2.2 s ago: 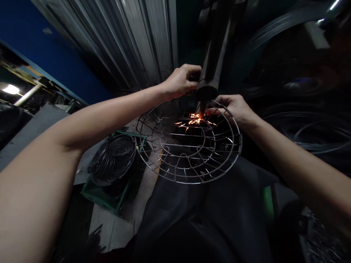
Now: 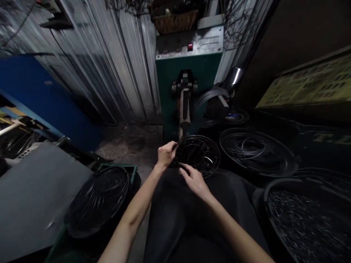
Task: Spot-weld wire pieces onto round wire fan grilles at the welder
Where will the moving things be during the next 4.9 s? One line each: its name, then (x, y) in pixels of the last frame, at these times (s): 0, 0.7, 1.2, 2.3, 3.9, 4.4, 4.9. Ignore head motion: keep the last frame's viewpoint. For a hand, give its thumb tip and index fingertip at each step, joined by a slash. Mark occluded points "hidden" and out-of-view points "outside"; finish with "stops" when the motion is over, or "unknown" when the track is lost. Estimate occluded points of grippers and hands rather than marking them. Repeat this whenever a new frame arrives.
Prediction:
round wire grille with crossbars: (196, 156) (190, 159) (180, 180) (189, 182) (173, 202) hidden hidden
left hand: (177, 144)/(178, 145) (177, 140)/(178, 140) (180, 148)/(181, 148) (184, 179)/(189, 179) (160, 185)/(166, 186) (126, 100)/(119, 94) (177, 179)/(173, 165)
right hand: (181, 166)/(178, 161) (193, 157)/(191, 160) (172, 185)/(170, 185) (190, 168)/(194, 169) unknown

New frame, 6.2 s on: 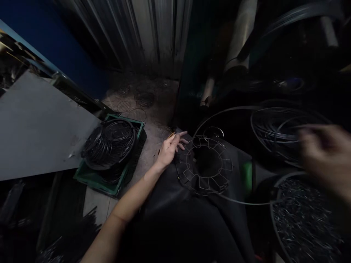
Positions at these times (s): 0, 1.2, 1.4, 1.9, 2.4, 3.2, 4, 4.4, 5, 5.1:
round wire basket frame with open centre: (205, 165) (203, 162) (205, 161) (202, 163) (204, 168) (201, 167) (207, 170) (199, 152) (206, 156) (204, 156)
large thin wire ring: (244, 156) (204, 161) (205, 160) (203, 162) (205, 166) (201, 166) (208, 167) (199, 152) (206, 156) (204, 156)
left hand: (178, 134)/(185, 133) (180, 141)/(183, 137) (180, 141)/(183, 137) (178, 144)/(182, 138) (181, 146)/(180, 141) (180, 147)/(180, 144) (186, 148)/(184, 144) (175, 144)/(173, 144) (177, 146)/(174, 144) (178, 146)/(175, 144)
right hand: (265, 141)/(259, 141) (232, 154)/(228, 148) (235, 152)/(230, 146) (231, 156)/(227, 151) (232, 163)/(230, 158) (229, 161)/(227, 158) (231, 147)/(228, 151) (235, 181)/(235, 178) (231, 181)/(227, 178) (231, 180)/(228, 180)

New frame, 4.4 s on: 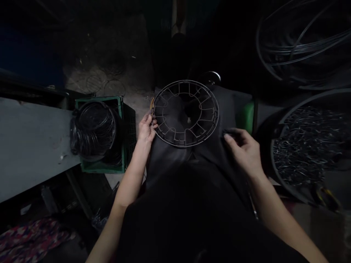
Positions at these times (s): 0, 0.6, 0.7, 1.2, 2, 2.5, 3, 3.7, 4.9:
round wire basket frame with open centre: (185, 114) (192, 117) (190, 117) (192, 118) (190, 119) (197, 126) (199, 126) (199, 127) (195, 120)
large thin wire ring: (185, 113) (192, 116) (190, 117) (192, 118) (190, 118) (197, 124) (199, 124) (198, 124) (196, 119)
left hand: (155, 114)/(152, 114) (157, 115)/(153, 115) (157, 115)/(154, 113) (160, 114)/(157, 111) (159, 114)/(158, 111) (164, 114)/(163, 109) (165, 114)/(165, 109) (166, 113)/(167, 109) (159, 113)/(160, 108)
right hand: (229, 135)/(230, 131) (223, 138)/(221, 134) (223, 136)/(221, 135) (223, 136)/(227, 137) (221, 135)/(222, 137) (235, 125)/(232, 130) (236, 122)/(237, 111) (230, 120)/(228, 106) (199, 157)/(202, 153)

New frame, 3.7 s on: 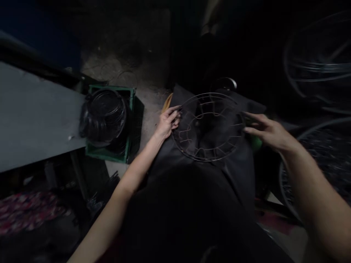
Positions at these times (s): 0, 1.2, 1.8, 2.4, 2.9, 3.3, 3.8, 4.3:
round wire basket frame with open centre: (208, 129) (208, 119) (204, 122) (203, 146) (205, 147) (210, 149) (199, 136) (198, 133)
large thin wire ring: (208, 127) (208, 121) (204, 123) (208, 143) (210, 144) (214, 146) (203, 134) (202, 132)
left hand: (179, 111)/(180, 107) (171, 110)/(173, 105) (171, 113)/(171, 109) (171, 121)/(172, 115) (175, 121)/(176, 115) (180, 121)/(182, 117) (173, 114)/(176, 113) (169, 113)/(172, 114)
right hand: (241, 128)/(241, 113) (205, 159)/(207, 156) (211, 160)/(213, 152) (267, 127)/(254, 117) (261, 131)/(248, 118) (259, 132)/(249, 126) (271, 118)/(257, 110) (247, 133)/(239, 130)

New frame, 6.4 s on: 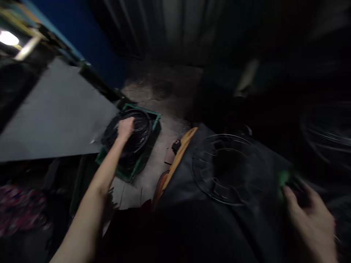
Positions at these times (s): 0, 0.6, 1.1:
round wire grid with parallel bars: hidden (252, 177) (243, 167)
left hand: (137, 119)/(136, 119) (230, 205)/(243, 218) (215, 148)/(217, 136)

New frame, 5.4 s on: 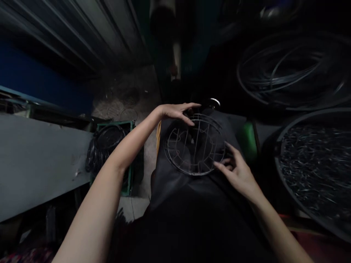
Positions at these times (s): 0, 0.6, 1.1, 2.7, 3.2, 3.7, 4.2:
round wire basket frame with open centre: (196, 146) (202, 120) (192, 130) (198, 128) stops
round wire grid with parallel bars: (196, 143) (202, 111) (192, 124) (198, 123) stops
left hand: (189, 124)/(199, 106) (179, 128)/(184, 94) (174, 137)/(167, 115) (183, 137)/(177, 109) (181, 131)/(178, 107) (183, 133)/(187, 109) (182, 133)/(189, 112)

